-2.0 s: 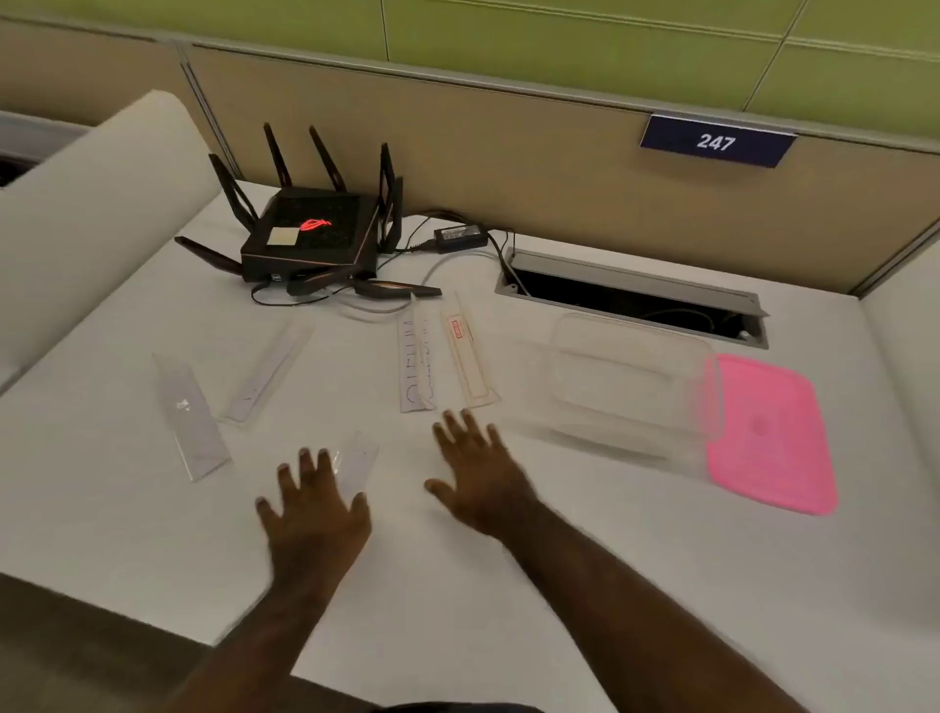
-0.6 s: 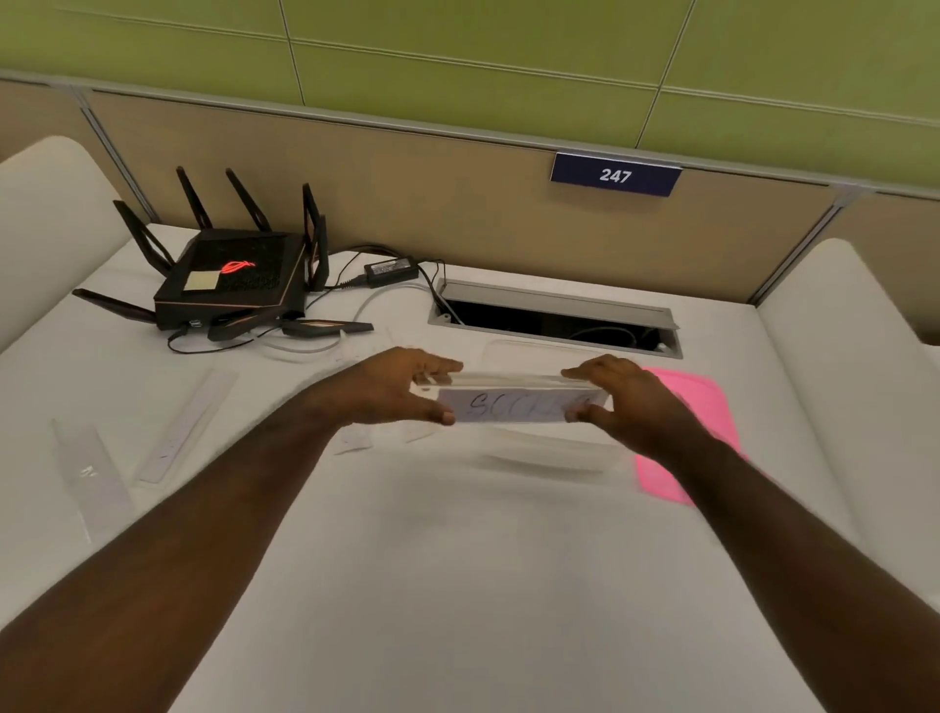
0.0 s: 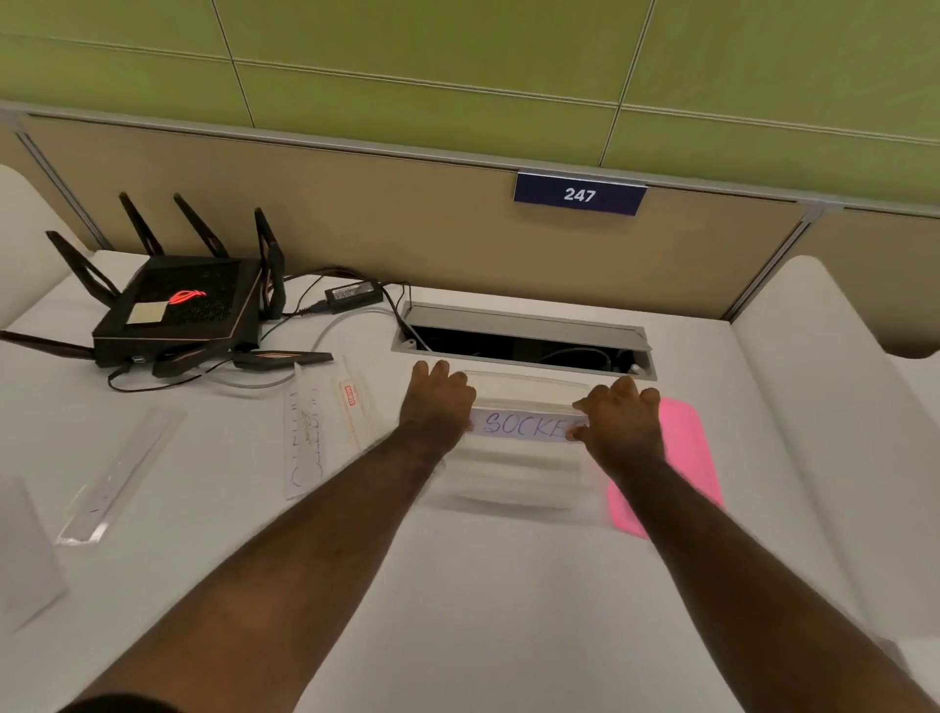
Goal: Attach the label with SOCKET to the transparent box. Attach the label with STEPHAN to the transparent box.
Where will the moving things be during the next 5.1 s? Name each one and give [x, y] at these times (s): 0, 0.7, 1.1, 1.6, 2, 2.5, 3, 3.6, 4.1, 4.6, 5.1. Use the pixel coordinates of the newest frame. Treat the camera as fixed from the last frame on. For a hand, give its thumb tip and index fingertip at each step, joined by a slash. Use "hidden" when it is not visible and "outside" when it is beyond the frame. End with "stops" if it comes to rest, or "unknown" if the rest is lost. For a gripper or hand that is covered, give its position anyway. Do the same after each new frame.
clear label marked STEPHN: [304, 438] [304, 438] [304, 438] [298, 420] [279, 453] [299, 447] [490, 426] [521, 454] [523, 466] [509, 465] [509, 465]
left hand: [467, 428]/[460, 402] [465, 418]/[461, 412] [432, 394]/[436, 380] [309, 462]/[293, 457] [249, 485]/[265, 480] [230, 451]/[250, 439] [432, 430]/[429, 399] [470, 450]/[453, 423] [476, 445]/[465, 433] [386, 421]/[369, 395] [371, 454]/[377, 451]
right hand: [571, 433]/[581, 409] [573, 435]/[577, 432] [536, 400]/[527, 388] [358, 458]/[340, 436] [320, 465]/[281, 420] [378, 441]/[362, 389] [547, 437]/[545, 397] [572, 462]/[580, 436] [568, 462]/[582, 441] [458, 398]/[457, 376] [370, 451]/[366, 407]

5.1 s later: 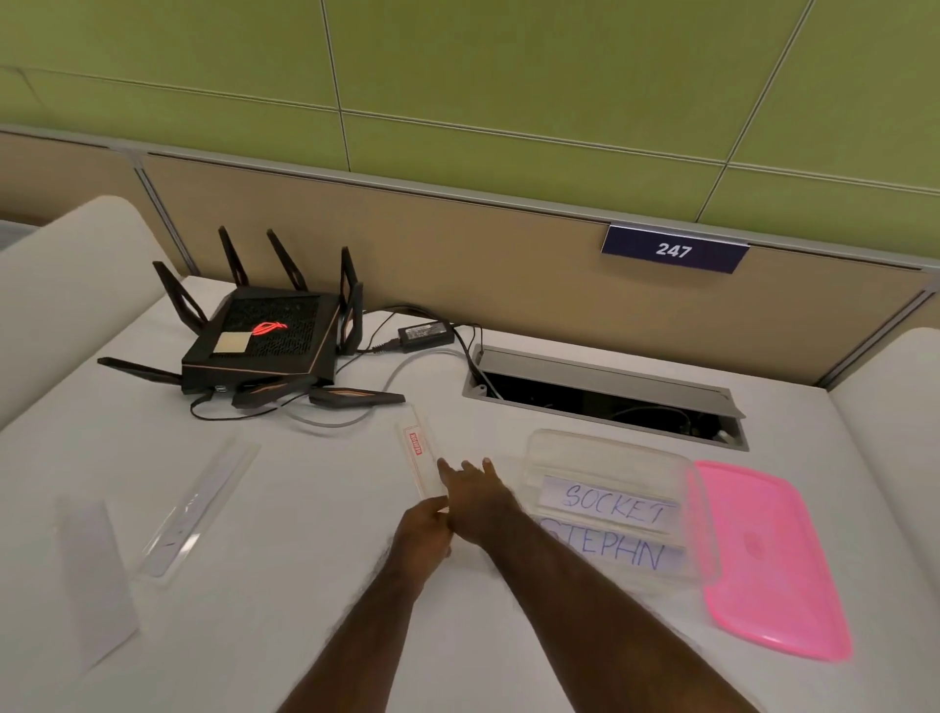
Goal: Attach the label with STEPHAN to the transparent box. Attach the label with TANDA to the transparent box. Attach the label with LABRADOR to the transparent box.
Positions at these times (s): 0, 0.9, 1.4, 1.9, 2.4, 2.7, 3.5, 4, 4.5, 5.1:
clear label marked PANDA: [425, 459] [465, 477] [571, 489] [623, 490] [607, 503] stops
clear label marked LABRADOR: [200, 507] [200, 507] [200, 507] [200, 507] [200, 507] [200, 507] [200, 507] [200, 507] [200, 507] [255, 524]
left hand: [446, 512]/[450, 508] [389, 503]/[424, 495] [514, 456]/[512, 435] [560, 481]/[565, 458] [545, 480]/[545, 469] [554, 482]/[555, 468] [351, 548]/[333, 502] [203, 612]/[157, 565] [128, 573]/[136, 558] [169, 555]/[199, 543]
right hand: [445, 509]/[441, 459] [522, 444]/[501, 395] [632, 496]/[622, 452] [676, 512]/[681, 474] [672, 515]/[661, 506] [663, 510]/[651, 504] [440, 484]/[432, 448] [280, 538]/[278, 481] [213, 559]/[202, 499] [316, 499]/[286, 448]

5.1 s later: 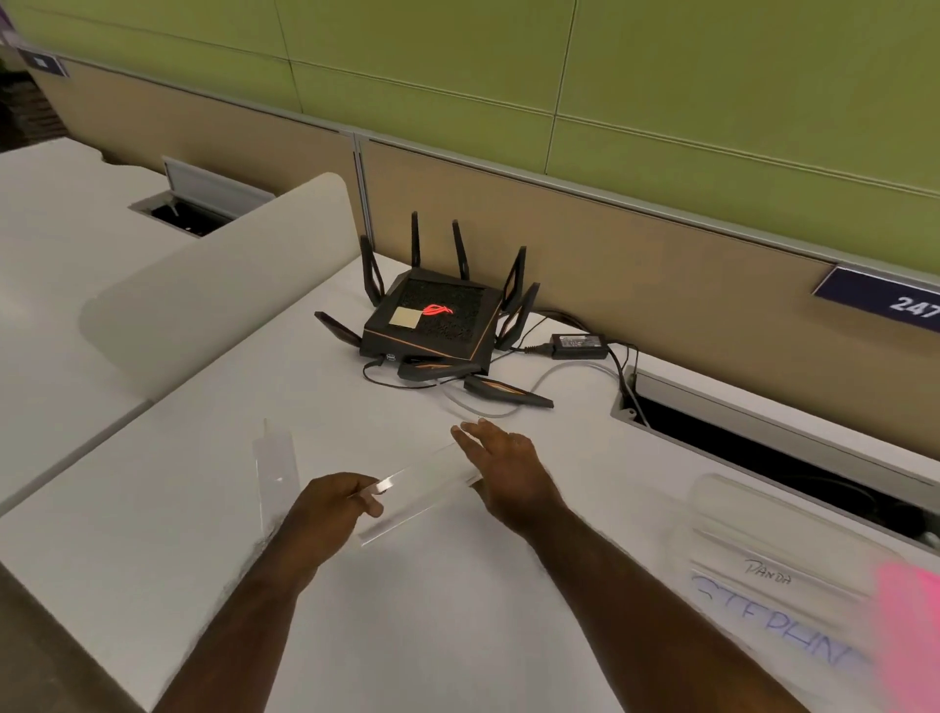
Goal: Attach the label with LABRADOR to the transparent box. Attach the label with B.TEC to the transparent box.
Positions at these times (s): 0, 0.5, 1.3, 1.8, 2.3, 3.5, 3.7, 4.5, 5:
clear label marked LABRADOR: [421, 490] [569, 495] [807, 578] [777, 582] [765, 573] stops
clear label with faint blue lettering: [276, 479] [276, 479] [276, 479] [276, 479] [276, 479] [288, 484] [316, 495] [640, 515] [792, 590]
left hand: [362, 497]/[387, 493] [523, 519]/[523, 458] [758, 545]/[741, 513] [723, 550]/[711, 525] [630, 534]/[621, 485] [274, 545]/[273, 539] [274, 546]/[296, 536] [602, 540]/[603, 479] [732, 553]/[728, 523]
right hand: [474, 482]/[458, 427] [631, 520]/[630, 463] [884, 613]/[894, 582] [838, 608]/[857, 593] [758, 534]/[758, 489] [306, 575]/[290, 512] [334, 556]/[312, 487] [706, 551]/[706, 492] [851, 630]/[853, 581]

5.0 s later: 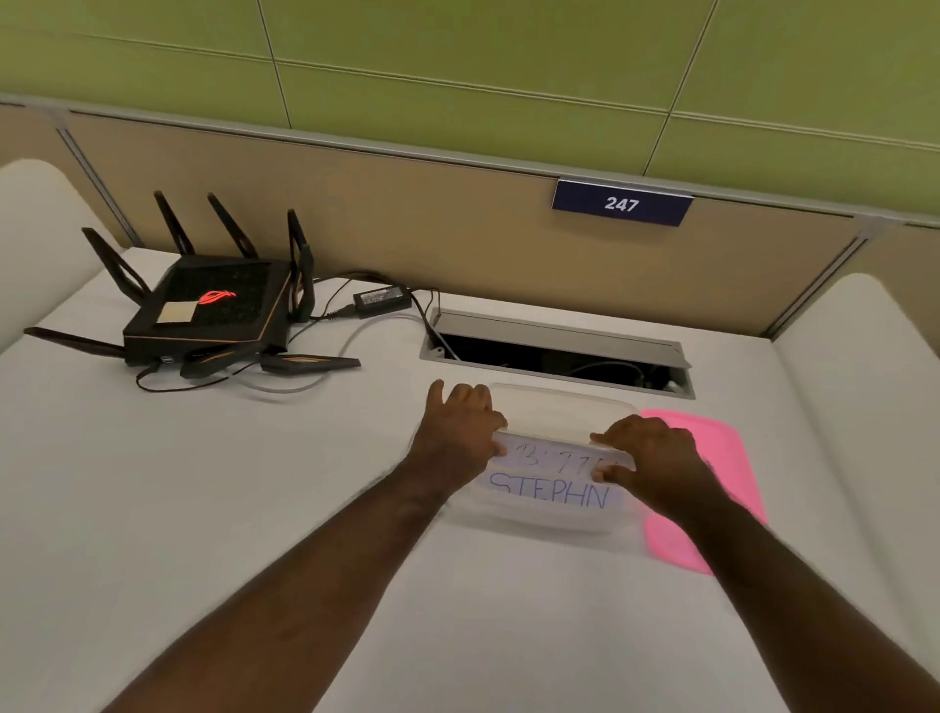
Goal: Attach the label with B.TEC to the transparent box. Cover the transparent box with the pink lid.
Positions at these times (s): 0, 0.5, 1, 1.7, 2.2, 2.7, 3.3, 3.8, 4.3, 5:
clear label with faint blue lettering: [558, 457] [552, 473] [546, 493] [551, 491] [551, 491] [551, 491] hidden hidden hidden hidden
pink plastic lid: [708, 485] [708, 485] [708, 485] [708, 485] [697, 494] [790, 466] [567, 458] [554, 445] stops
left hand: [502, 444]/[500, 421] [497, 461]/[493, 437] [499, 474]/[489, 442] [685, 545]/[691, 494] [669, 585]/[667, 566] [768, 515]/[773, 507] [490, 462]/[483, 454] [468, 439]/[471, 397] [482, 416]/[474, 391] [486, 376]/[469, 393]
right hand: [592, 472]/[595, 434] [590, 484]/[597, 447] [584, 489]/[585, 463] [753, 530]/[767, 505] [777, 568]/[779, 557] [895, 464]/[858, 461] [632, 449]/[666, 441] [610, 432]/[648, 424] [610, 432]/[648, 426] [611, 422]/[644, 423]

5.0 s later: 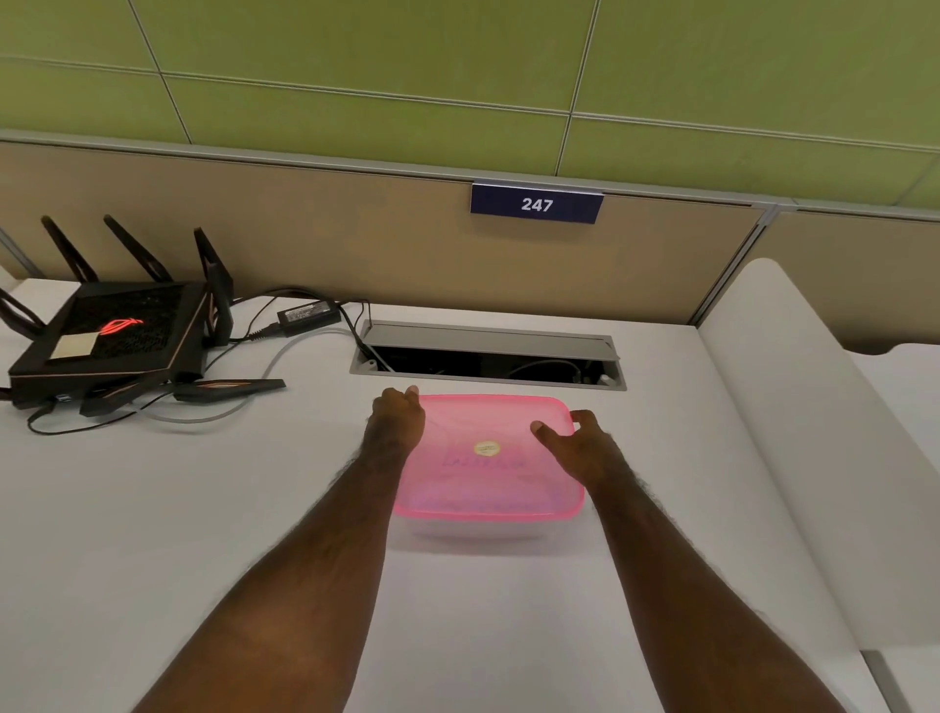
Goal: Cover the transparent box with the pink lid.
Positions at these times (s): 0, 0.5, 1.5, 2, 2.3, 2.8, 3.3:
pink plastic lid: [488, 454] [490, 457] [488, 459] [488, 458] [489, 460] [425, 548] [393, 637]
transparent plastic box: [486, 485] [486, 485] [486, 485] [484, 492] [483, 500] [409, 599] [369, 693]
left hand: [410, 386]/[398, 405] [411, 392]/[398, 406] [404, 429]/[398, 450] [406, 493]/[399, 511] [405, 492]/[401, 509] [311, 606]/[307, 623] outside
right hand: [534, 422]/[571, 418] [560, 385]/[563, 413] [567, 419]/[559, 451] [564, 495]/[562, 505] [563, 496]/[560, 506] [518, 616]/[524, 612] outside/[509, 700]

